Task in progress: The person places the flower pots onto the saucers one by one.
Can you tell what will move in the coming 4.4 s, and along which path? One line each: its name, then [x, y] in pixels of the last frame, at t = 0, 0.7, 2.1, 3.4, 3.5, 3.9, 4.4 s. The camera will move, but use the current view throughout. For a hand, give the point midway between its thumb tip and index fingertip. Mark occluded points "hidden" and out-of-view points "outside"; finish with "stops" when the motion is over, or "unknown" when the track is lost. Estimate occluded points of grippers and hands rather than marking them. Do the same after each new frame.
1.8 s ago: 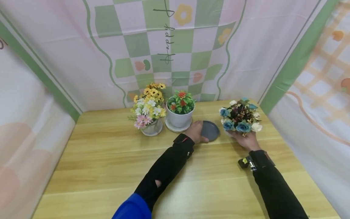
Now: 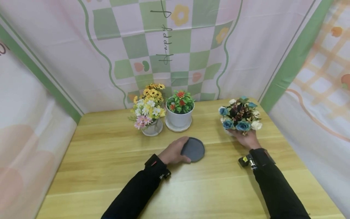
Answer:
dark gray saucer: [193, 150] [185, 155] [184, 155] [184, 155] [184, 155] hidden hidden
pot of blue and white roses: [240, 117] hidden [236, 119] [231, 125] [231, 126] [229, 128] hidden
left hand: [197, 148] [189, 154] stops

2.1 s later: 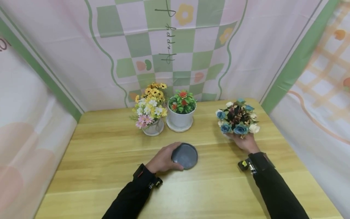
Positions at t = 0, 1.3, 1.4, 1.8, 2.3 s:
pot of blue and white roses: [237, 120] [232, 126] [232, 127] [230, 129] hidden
right hand: [240, 123] [235, 129] [235, 131] [234, 133] unknown

